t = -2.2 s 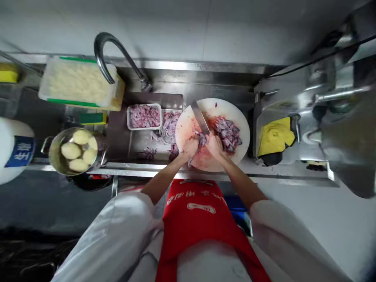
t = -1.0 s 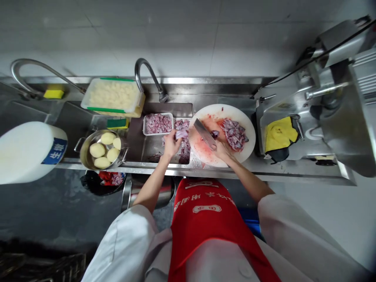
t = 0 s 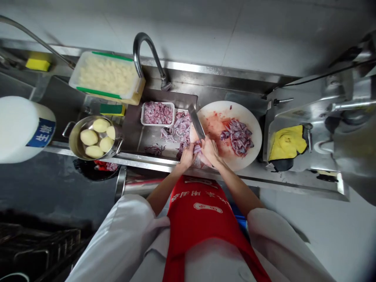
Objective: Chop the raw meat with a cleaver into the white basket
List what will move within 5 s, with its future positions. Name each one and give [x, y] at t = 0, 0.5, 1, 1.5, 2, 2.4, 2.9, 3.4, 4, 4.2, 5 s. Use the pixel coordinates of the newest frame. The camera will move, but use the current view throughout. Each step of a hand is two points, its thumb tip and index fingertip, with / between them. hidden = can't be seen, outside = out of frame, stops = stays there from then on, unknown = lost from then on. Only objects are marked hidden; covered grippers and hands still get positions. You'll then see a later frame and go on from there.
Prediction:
steel cleaver: [196, 122] [193, 124] [198, 123] [201, 123] [210, 122] [205, 126] [212, 131] [210, 139] [213, 160] [211, 147] [234, 144]
purplish raw meat strip: [197, 149] [195, 149] [195, 150] [196, 150] [198, 151] [199, 150] [200, 151] [193, 153] [194, 151] [194, 152] [205, 139]
left hand: [196, 152]/[197, 145] [194, 154]/[195, 147] [194, 155]/[195, 148] [195, 154]/[196, 148] [196, 156]/[197, 149] [197, 154]/[200, 148] [198, 154]/[199, 149] [192, 156]/[190, 157] [194, 154]/[192, 155] [193, 154]/[191, 155] [198, 147]/[198, 139]
right hand: [202, 141]/[203, 140] [198, 141]/[199, 141] [200, 141]/[201, 138] [201, 142]/[201, 139] [213, 138]/[214, 137] [210, 142]/[212, 142] [214, 150]/[216, 151] [212, 155]/[213, 157] [221, 177]/[222, 177] [219, 162]/[219, 161] [239, 161]/[239, 160]

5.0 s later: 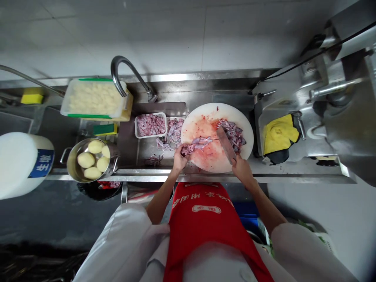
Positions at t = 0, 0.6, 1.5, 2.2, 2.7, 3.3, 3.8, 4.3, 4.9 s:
steel cleaver: [226, 144] [190, 135] [209, 141] [222, 144] [220, 143] [219, 143] [200, 126] [201, 125] [206, 153]
purplish raw meat strip: [196, 144] [189, 149] [187, 148] [207, 133] [197, 145] [199, 146] [197, 147] [196, 148] [196, 151]
left hand: [191, 153]/[189, 145] [186, 158]/[184, 153] [186, 150]/[181, 154] [204, 130]/[205, 131] [192, 161]/[195, 161] [201, 143]/[199, 139] [191, 152]/[192, 151] [190, 152]/[191, 151] [193, 152]/[195, 151]
right hand: [233, 160]/[233, 160] [199, 152]/[201, 150] unknown

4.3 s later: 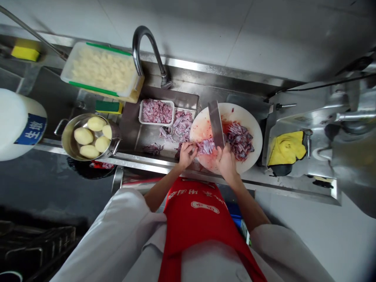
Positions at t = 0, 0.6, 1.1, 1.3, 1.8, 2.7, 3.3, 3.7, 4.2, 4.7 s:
steel cleaver: [216, 125] [213, 153] [200, 134] [200, 133] [240, 137] [230, 153] [216, 140] [215, 122] [214, 137] [222, 129]
purplish raw meat strip: [205, 146] [203, 149] [201, 150] [200, 149] [214, 143] [211, 142] [211, 146] [213, 143] [215, 146] [210, 145]
left hand: [198, 149]/[198, 149] [200, 150]/[203, 149] [195, 150]/[197, 148] [201, 151]/[203, 149] [215, 147]/[212, 139] [215, 148]/[215, 146] [213, 148]/[212, 145] [212, 148]/[204, 137] [217, 150]/[212, 138] [207, 153]/[206, 149]
right hand: [216, 150]/[218, 148] [217, 168]/[218, 167] [206, 153]/[208, 151] [205, 155]/[206, 153] [235, 157]/[237, 155] [239, 171]/[239, 171] [228, 159]/[227, 157] [222, 146]/[223, 145] [224, 155]/[224, 154] [230, 152]/[231, 149]

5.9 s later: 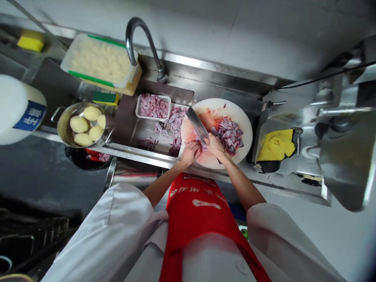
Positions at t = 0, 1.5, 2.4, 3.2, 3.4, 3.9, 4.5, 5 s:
steel cleaver: [197, 124] [219, 154] [216, 149] [220, 155] [213, 148] [214, 140] [197, 126] [198, 129]
purplish raw meat strip: [201, 144] [200, 113] [198, 110] hidden hidden hidden hidden hidden
thin raw meat strip: hidden hidden hidden [196, 145] [192, 134] [192, 140] [188, 143] [182, 143]
left hand: [200, 147]/[201, 147] [216, 149]/[216, 136] [195, 107]/[194, 105] [194, 142]/[191, 144] [194, 132]/[195, 134] [187, 145]/[186, 143] [187, 148]/[183, 148] [181, 145]/[180, 144]
right hand: [206, 139]/[206, 138] [215, 165]/[216, 171] [212, 164]/[212, 166] [223, 170]/[223, 173] [217, 164]/[219, 166] [216, 157]/[218, 155] [201, 143]/[202, 144] [204, 145]/[205, 146]

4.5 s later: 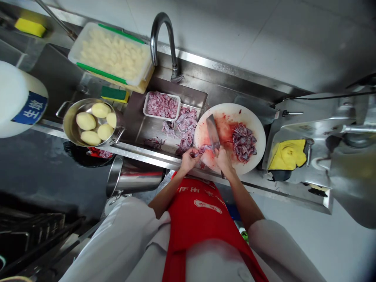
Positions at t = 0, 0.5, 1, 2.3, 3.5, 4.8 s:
steel cleaver: [213, 133] [213, 135] [225, 136] [207, 131] [223, 124] [217, 142]
left hand: [202, 155]/[198, 155] [195, 152]/[194, 150] [204, 151]/[203, 146] [199, 156]/[195, 155] [197, 156]/[195, 156] [205, 149]/[202, 148]
right hand: [217, 151]/[217, 151] [218, 152]/[219, 153] [228, 153]/[229, 151] [211, 151]/[212, 151] [221, 150]/[223, 150] [223, 158]/[224, 159]

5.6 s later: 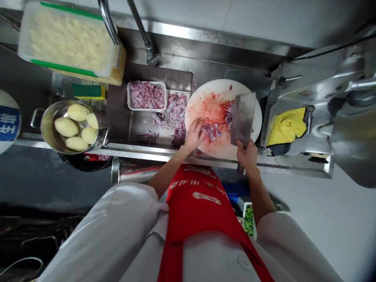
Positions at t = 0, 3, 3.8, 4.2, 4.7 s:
steel cleaver: [243, 119] [225, 135] [230, 133] [232, 134] [234, 122]
purplish raw meat strip: hidden hidden [209, 118] [211, 125] [217, 128]
left hand: [207, 133]/[205, 126] [163, 134]/[163, 131] [211, 123]/[207, 119] [212, 129]/[208, 122] [216, 132]/[217, 129]
right hand: [238, 144]/[239, 141] [222, 150]/[224, 153] [234, 149]/[232, 149] [237, 150]/[235, 148] [236, 141]/[235, 140]

